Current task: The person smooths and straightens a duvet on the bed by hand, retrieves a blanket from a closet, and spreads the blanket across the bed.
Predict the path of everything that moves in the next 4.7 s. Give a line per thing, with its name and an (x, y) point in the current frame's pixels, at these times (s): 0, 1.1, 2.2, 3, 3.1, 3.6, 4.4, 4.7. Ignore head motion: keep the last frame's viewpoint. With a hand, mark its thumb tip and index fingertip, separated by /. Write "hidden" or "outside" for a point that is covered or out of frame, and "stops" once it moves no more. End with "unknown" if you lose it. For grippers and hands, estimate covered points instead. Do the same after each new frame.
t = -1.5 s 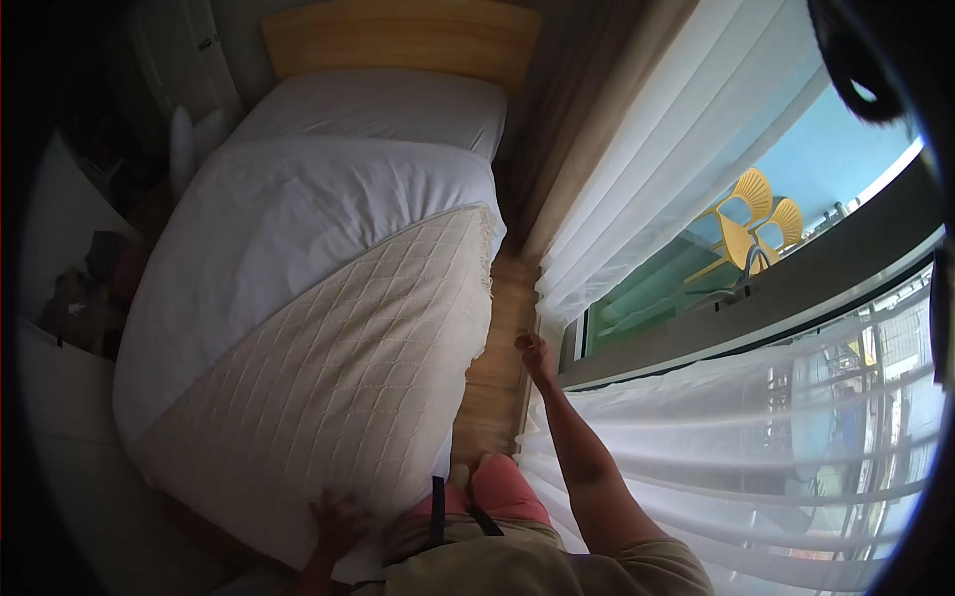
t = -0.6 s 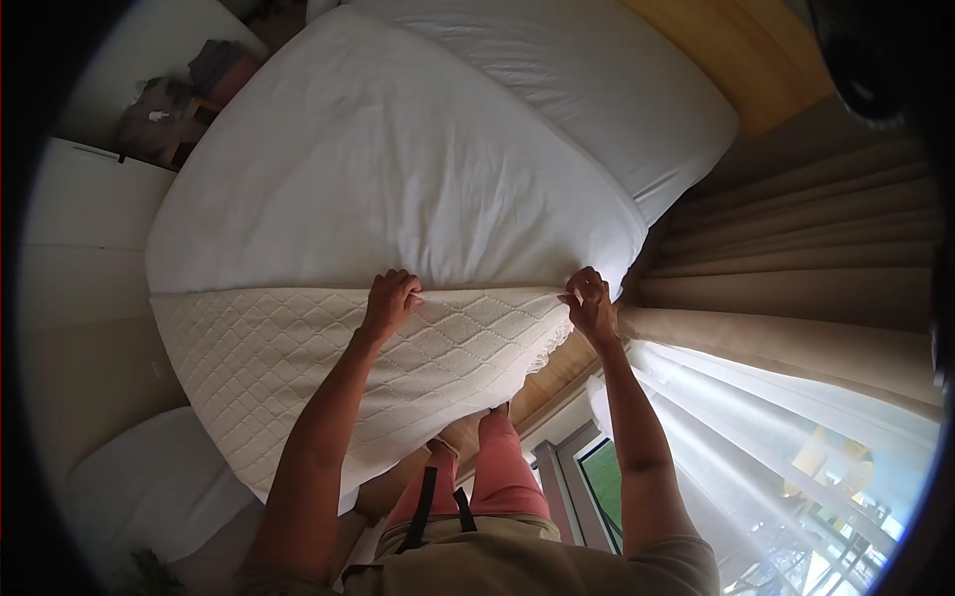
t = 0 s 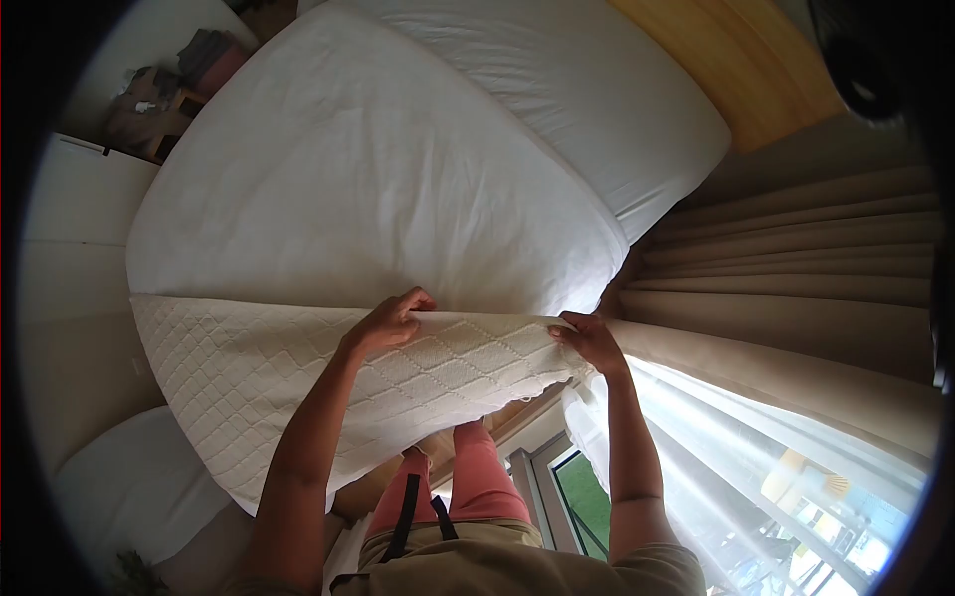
cream diamond-knit blanket: (343, 380) (302, 388) (255, 411) (268, 399) (258, 390) (216, 371) stops
left hand: (423, 319)/(426, 304) (506, 311)/(502, 299) (336, 459)/(322, 456) (312, 512)/(314, 507) (319, 514)/(319, 512) (283, 549)/(283, 549) (194, 510)/(196, 509) (174, 476)/(175, 476)
right hand: (550, 329)/(551, 327) (516, 309)/(525, 291) (478, 327)/(476, 307) (358, 359)/(335, 333) (353, 361)/(332, 335) (226, 486)/(214, 475) (220, 496)/(212, 487) (203, 486)/(195, 475)

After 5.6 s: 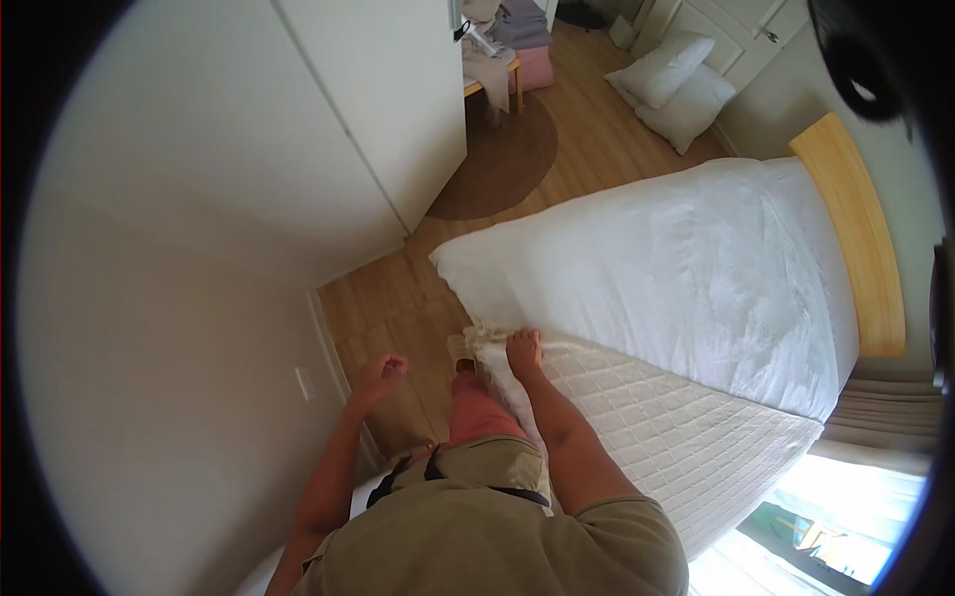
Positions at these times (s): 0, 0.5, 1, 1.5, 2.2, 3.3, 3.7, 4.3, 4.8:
white duvet: (679, 283) (679, 283) (679, 283) (679, 283) (679, 283) (807, 250) (709, 313) stops
left hand: (402, 365)/(400, 362) (385, 240)/(385, 240) (433, 136)/(433, 137) (485, 88)/(483, 92) (690, 78)/(689, 79) (779, 180)/(778, 179) (798, 170)/(794, 171) (789, 174)/(784, 180) (747, 160)/(741, 160)
right hand: (513, 342)/(515, 338) (499, 333)/(501, 332) (490, 290)/(489, 286) (572, 159)/(585, 157) (730, 201)/(739, 209) (792, 181)/(798, 185) (802, 189)/(808, 194) (734, 177)/(732, 181) (741, 161)/(741, 165)

